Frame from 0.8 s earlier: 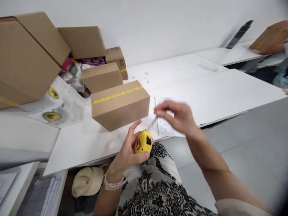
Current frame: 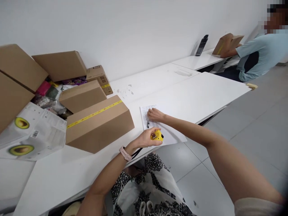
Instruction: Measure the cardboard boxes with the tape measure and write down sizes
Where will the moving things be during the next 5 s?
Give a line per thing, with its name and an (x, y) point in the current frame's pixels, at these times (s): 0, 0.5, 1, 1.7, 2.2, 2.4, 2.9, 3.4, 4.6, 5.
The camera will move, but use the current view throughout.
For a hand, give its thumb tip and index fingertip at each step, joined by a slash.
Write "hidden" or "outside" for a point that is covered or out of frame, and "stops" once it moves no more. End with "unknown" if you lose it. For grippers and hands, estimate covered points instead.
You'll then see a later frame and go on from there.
black pen: (148, 118) (169, 109) (170, 111) stops
left hand: (162, 144)/(162, 130) (162, 137)/(162, 126) stops
right hand: (150, 116)/(150, 117) (162, 107)/(162, 108) (161, 114)/(163, 116) stops

